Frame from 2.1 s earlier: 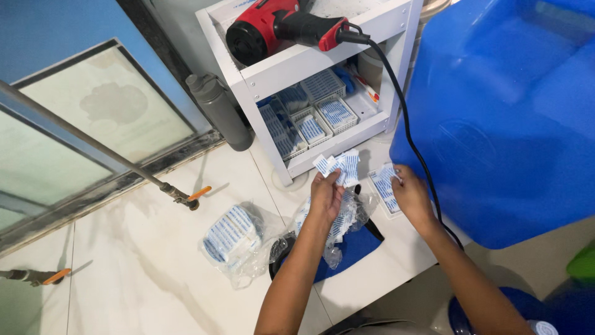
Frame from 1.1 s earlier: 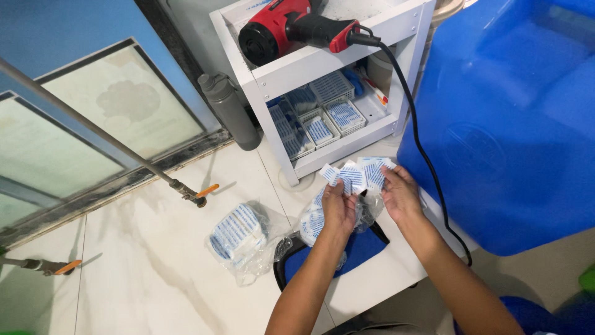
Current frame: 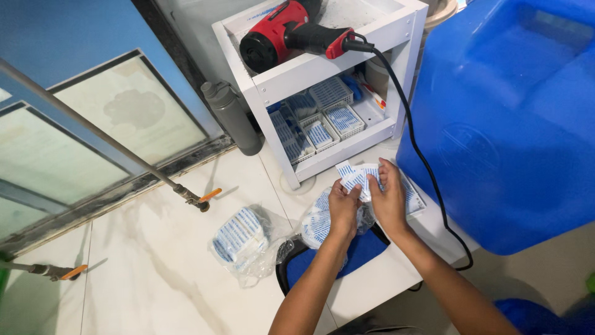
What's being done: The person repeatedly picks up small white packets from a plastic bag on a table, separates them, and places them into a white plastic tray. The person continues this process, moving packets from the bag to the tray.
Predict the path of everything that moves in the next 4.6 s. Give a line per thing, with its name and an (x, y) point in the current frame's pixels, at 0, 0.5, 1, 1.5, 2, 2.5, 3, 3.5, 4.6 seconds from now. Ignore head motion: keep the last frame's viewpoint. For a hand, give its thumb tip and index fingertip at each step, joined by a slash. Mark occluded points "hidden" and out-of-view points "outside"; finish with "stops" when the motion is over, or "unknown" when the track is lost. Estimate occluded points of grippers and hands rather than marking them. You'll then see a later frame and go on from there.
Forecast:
bunch of white and blue packets: (358, 178) (360, 181) (357, 184) (344, 188) (352, 180) (364, 180) (388, 180) (380, 184) (396, 188)
left hand: (358, 184)/(355, 177) (352, 184)/(350, 175) (352, 186)/(352, 177) (340, 193)/(339, 183) (350, 190)/(349, 179) (354, 182)/(360, 180) (375, 181)/(368, 177) (370, 186)/(364, 183) (382, 181)/(381, 175)
right hand: (370, 178)/(380, 161) (379, 176)/(380, 165) (374, 177)/(376, 173) (381, 167)/(380, 164) (354, 183)/(362, 162) (371, 184)/(372, 179) (405, 188)/(410, 178) (412, 190)/(413, 181) (399, 202)/(403, 194)

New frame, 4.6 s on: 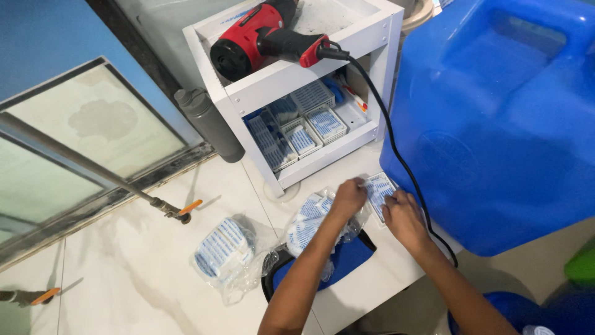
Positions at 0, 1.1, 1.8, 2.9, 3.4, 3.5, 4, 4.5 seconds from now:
small white and blue packet: hidden hidden (300, 217) (371, 193) (367, 195) (380, 203) stops
small white and blue packet: hidden hidden hidden hidden hidden hidden (319, 233) (324, 197)
left hand: (364, 185)/(364, 179) (303, 236)/(307, 230) (295, 215)/(299, 219) (334, 196)/(337, 190) (316, 241)/(310, 232) (312, 235)/(309, 231) (304, 240)/(303, 238) (308, 220)/(309, 225)
right hand: (382, 207)/(386, 197) (323, 243)/(323, 226) (308, 224)/(306, 221) (371, 200)/(378, 188) (365, 205)/(362, 194) (344, 231)/(336, 223) (327, 231)/(317, 222) (322, 197)/(323, 200)

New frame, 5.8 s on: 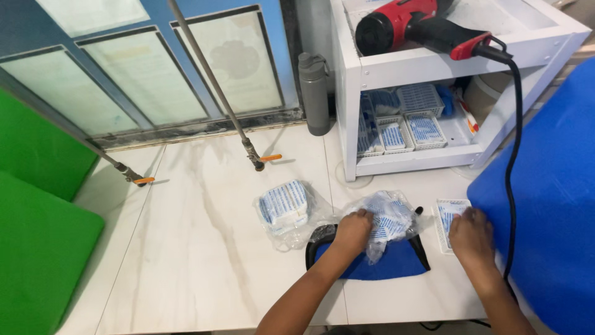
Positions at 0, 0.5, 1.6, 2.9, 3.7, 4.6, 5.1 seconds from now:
small white and blue packet: (452, 220) (461, 228) (461, 228) (461, 228) hidden hidden hidden
small white and blue packet: hidden hidden hidden (384, 208) (457, 222) (464, 230) (464, 230)
left hand: (366, 227)/(369, 220) (362, 220)/(363, 217) (368, 204)/(368, 205) (375, 203)/(369, 195) (386, 257)/(390, 256) (374, 222)/(371, 221) (367, 223)/(368, 222)
right hand: (454, 215)/(468, 207) (387, 240)/(385, 228) (389, 230)/(390, 214) (389, 211)/(388, 211) (459, 226)/(460, 221) (412, 222)/(414, 214) (408, 227)/(405, 223)

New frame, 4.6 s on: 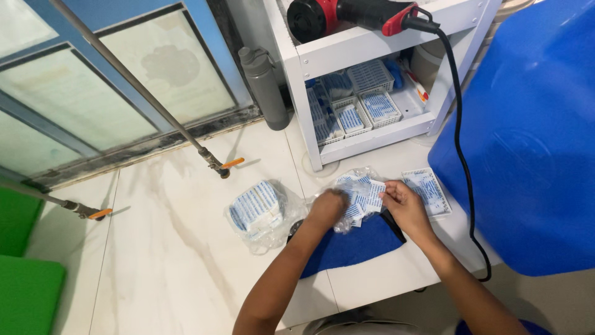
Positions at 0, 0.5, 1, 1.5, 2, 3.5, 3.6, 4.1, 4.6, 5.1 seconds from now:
clear plastic bag of packets: (355, 197) (358, 198) (357, 197) (353, 199) (351, 213) stops
bunch of white and blue packets: (368, 195) (365, 201) (348, 212) (338, 207) (337, 182) (346, 172) (343, 173) (345, 181) (338, 185) (338, 184)
left hand: (346, 204)/(343, 202) (340, 205)/(341, 205) (330, 208)/(330, 203) (317, 200)/(318, 196) (316, 183)/(324, 186) (341, 177)/(340, 175) (336, 175)/(340, 177) (340, 182)/(342, 180) (331, 182)/(335, 183) (331, 184)/(335, 185)
right hand: (380, 196)/(380, 189) (377, 202)/(374, 199) (354, 208)/(354, 204) (349, 212)/(348, 209) (360, 186)/(360, 183) (361, 182)/(365, 173) (361, 182)/(363, 175) (358, 182)/(358, 175) (359, 185)/(357, 178) (357, 181)/(362, 173)

